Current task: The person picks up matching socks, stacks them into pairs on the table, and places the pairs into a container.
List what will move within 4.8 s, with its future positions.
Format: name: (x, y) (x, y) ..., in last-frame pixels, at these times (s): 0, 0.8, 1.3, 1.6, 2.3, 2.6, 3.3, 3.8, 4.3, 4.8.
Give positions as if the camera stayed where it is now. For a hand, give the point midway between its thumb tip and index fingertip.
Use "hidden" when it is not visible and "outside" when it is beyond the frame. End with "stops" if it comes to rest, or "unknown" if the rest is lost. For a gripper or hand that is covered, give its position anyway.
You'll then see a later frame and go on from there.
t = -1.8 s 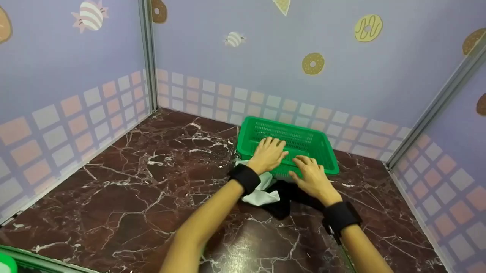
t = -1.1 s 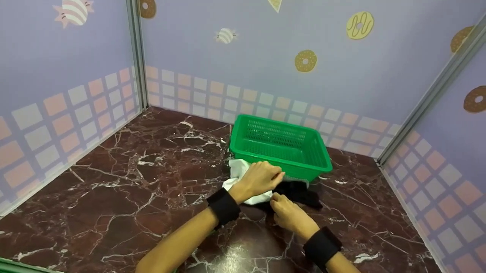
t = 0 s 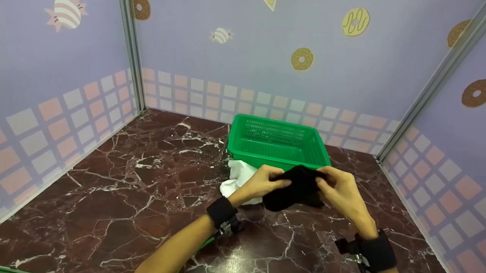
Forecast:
black ankle sock: (293, 188) (300, 199) (297, 206) (294, 222) (293, 237) (300, 241) (299, 245) (286, 244) stops
black ankle sock: (313, 201) (313, 201) (313, 201) (313, 201) (313, 201) (313, 201) (313, 201) (300, 193) (301, 189) (297, 197)
left hand: (285, 181) (282, 197) (268, 189) (265, 199) (259, 216) (267, 221) (264, 235) (253, 220) (270, 200) (277, 184)
right hand: (311, 174) (313, 189) (317, 207) (311, 222) (306, 229) (310, 220) (314, 206) (313, 189) (316, 177) (313, 173)

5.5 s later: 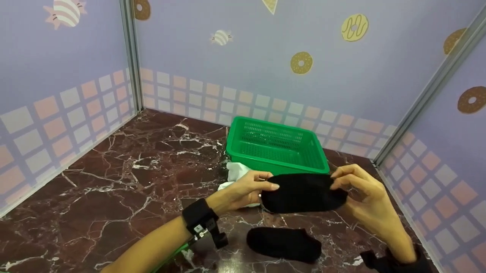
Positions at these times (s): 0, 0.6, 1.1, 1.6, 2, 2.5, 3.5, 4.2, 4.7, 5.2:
black ankle sock: (284, 244) (284, 244) (284, 244) (284, 244) (284, 244) (287, 249) (296, 210) (285, 147) (277, 156) (274, 159)
black ankle sock: (303, 193) (300, 209) (287, 233) (281, 239) (283, 242) (285, 242) (294, 205) (284, 144) (277, 154) (274, 158)
left hand: (275, 183) (269, 187) (256, 214) (249, 221) (250, 221) (260, 232) (269, 190) (262, 137) (256, 146) (258, 151)
right hand: (331, 191) (331, 216) (311, 225) (304, 235) (309, 232) (305, 239) (318, 205) (302, 142) (287, 152) (285, 154)

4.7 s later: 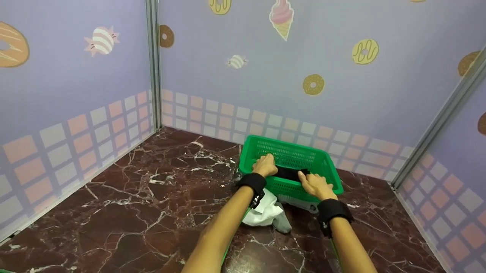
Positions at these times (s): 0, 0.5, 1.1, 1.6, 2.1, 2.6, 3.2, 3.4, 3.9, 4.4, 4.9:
black ankle sock: (289, 175) (287, 177) (293, 179) (300, 181) stops
black ankle sock: (289, 173) (287, 176) (293, 178) (300, 181) stops
gray ankle sock: (281, 223) (281, 223) (281, 223) (281, 224) (289, 229) (302, 222) (309, 216) (313, 222) (306, 257) (293, 271) (293, 270)
left hand: (269, 164) (271, 169) (276, 166) (282, 190) (293, 212) (313, 207) (302, 185) (298, 192) (282, 237) (274, 260) (285, 229)
right hand: (300, 171) (297, 174) (293, 175) (279, 227) (297, 234) (314, 201) (318, 218) (322, 231) (322, 257) (304, 272) (311, 228)

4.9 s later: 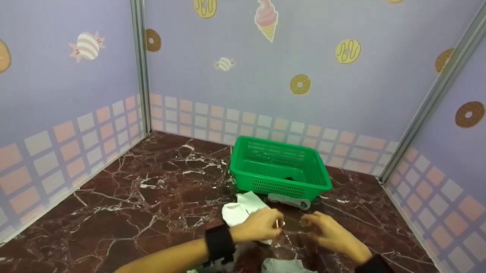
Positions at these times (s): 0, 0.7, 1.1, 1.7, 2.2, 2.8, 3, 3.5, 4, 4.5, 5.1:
gray ankle sock: (289, 201) (297, 207) (293, 207) (289, 211) (294, 213) (296, 225) (297, 236) (289, 262) (286, 267) (287, 268) (292, 269)
left hand: (276, 226) (277, 199) (285, 196) (283, 184) (282, 194) (279, 204) (277, 221) (271, 250) (269, 253) (270, 256) (273, 271)
right hand: (302, 225) (307, 213) (304, 221) (308, 231) (308, 235) (321, 240) (319, 238) (304, 253) (303, 259) (304, 261) (296, 269)

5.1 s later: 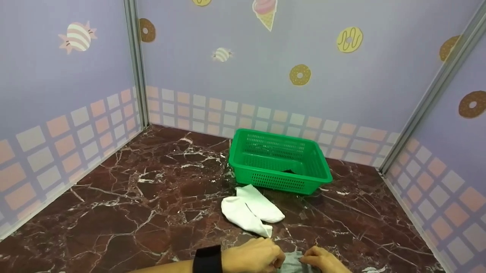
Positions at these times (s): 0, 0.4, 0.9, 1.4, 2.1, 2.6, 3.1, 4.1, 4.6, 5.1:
gray ankle sock: (292, 266) (292, 266) (294, 264) (294, 264) (298, 194) (289, 155) (280, 163) (279, 169) stops
gray ankle sock: (292, 262) (290, 263) (294, 260) (294, 260) (299, 190) (290, 152) (281, 161) (279, 168) stops
left hand: (273, 265) (277, 256) (277, 258) (271, 257) (273, 179) (266, 146) (264, 154) (259, 154) (240, 176) (229, 196)
right hand: (296, 263) (301, 258) (306, 261) (311, 263) (322, 190) (312, 155) (295, 161) (291, 158) (283, 196) (262, 223)

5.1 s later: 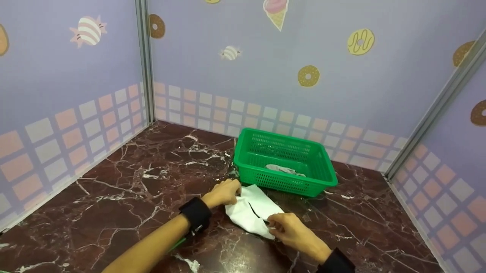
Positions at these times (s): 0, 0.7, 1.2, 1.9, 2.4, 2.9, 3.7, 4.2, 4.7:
white ankle sock: (248, 218) (266, 213) (289, 257) (289, 265) stops
white ankle sock: (263, 202) (263, 202) (263, 202) (263, 202) (263, 202) (263, 202) (260, 197) (299, 217) (324, 223)
left hand: (233, 195) (239, 195) (250, 242) (261, 261) (255, 263) (261, 253) (279, 213) (296, 202) (308, 188)
right hand: (266, 224) (289, 224) (318, 256) (315, 265) (316, 266) (316, 262) (309, 249) (312, 232) (317, 226)

